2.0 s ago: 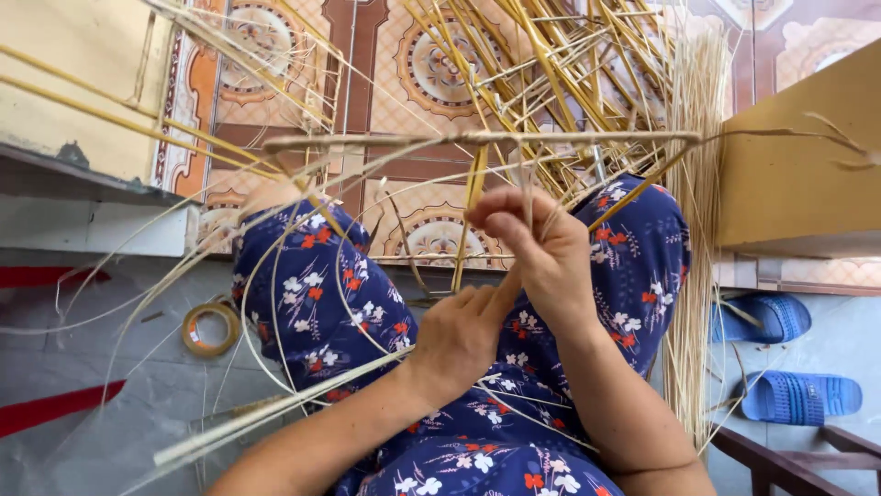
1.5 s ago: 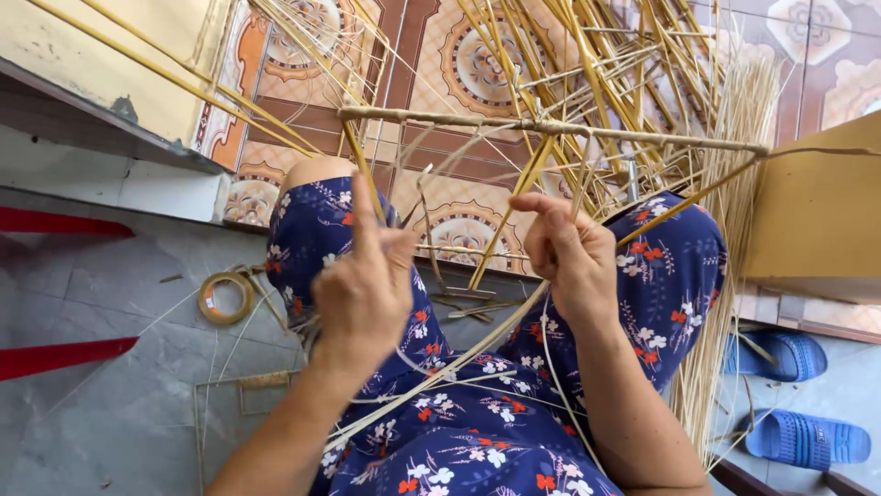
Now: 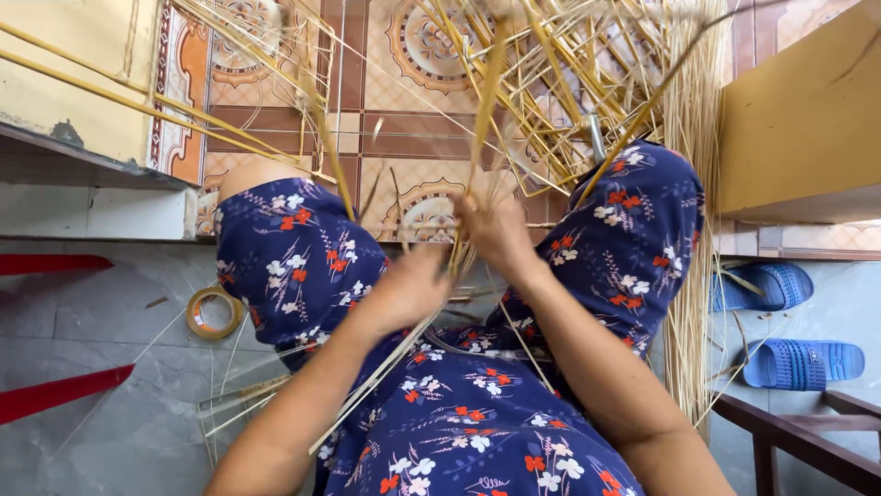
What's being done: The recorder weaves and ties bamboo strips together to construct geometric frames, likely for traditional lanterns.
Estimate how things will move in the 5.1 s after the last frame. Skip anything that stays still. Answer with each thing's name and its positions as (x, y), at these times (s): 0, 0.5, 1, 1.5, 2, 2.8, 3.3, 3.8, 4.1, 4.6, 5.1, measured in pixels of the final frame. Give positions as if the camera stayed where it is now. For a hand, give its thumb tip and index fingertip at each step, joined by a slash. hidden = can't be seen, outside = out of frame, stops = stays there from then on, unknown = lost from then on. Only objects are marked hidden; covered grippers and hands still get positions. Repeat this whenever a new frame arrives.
yellow rectangular frame with pale bamboo strands: (479, 152) (493, 134) (537, 166) (476, 180) (476, 179) (468, 184) (449, 176) stops
short tan binding strip: hidden hidden hidden hidden hidden outside (549, 176) (522, 213) (548, 256) (436, 178) (406, 156)
left hand: (451, 271)/(444, 247) (530, 74)/(536, 98) (560, 142)/(567, 174) (480, 143)/(495, 159) (484, 145)/(505, 154) (473, 157)/(485, 170) (435, 154)/(471, 171) (442, 167)/(456, 182) (444, 169)/(459, 178) (439, 169)/(451, 182) (443, 174)/(437, 175)

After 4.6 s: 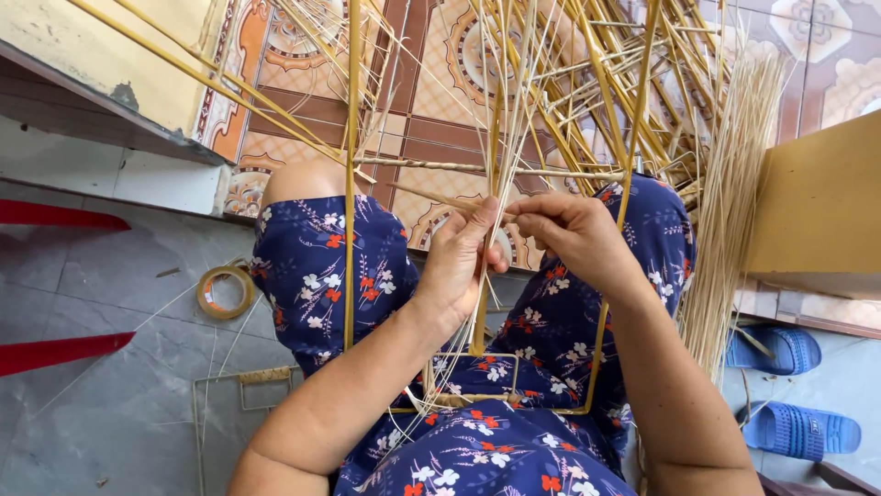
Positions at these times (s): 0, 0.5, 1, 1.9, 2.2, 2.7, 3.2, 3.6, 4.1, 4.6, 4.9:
yellow rectangular frame with pale bamboo strands: (490, 207) (493, 214) (482, 216) (481, 221) (492, 224) (485, 229) (478, 227) (486, 222) (476, 218) (471, 208) (362, 96)
short tan binding strip: (482, 209) (460, 187) (446, 180) (478, 207) (515, 229) (474, 213) (492, 221) (490, 216) (478, 206) (472, 198) (374, 67)
left hand: (488, 203)/(496, 216) (493, 210)/(486, 209) (492, 220)/(490, 207) (457, 201)/(466, 198) (511, 219)/(516, 193) (491, 227)/(493, 215) (493, 210)/(490, 207) (494, 217)/(493, 210) (474, 250)/(468, 244) (470, 235)/(474, 202) (336, 130)/(369, 71)
right hand: (523, 220)/(513, 208) (482, 205)/(476, 189) (449, 175)/(449, 169) (520, 231)/(516, 226) (532, 233)/(519, 223) (513, 265)/(509, 253) (501, 193)/(480, 179) (498, 194)/(491, 185) (501, 178)/(504, 175) (541, 159)/(534, 131) (696, 55)/(682, 59)

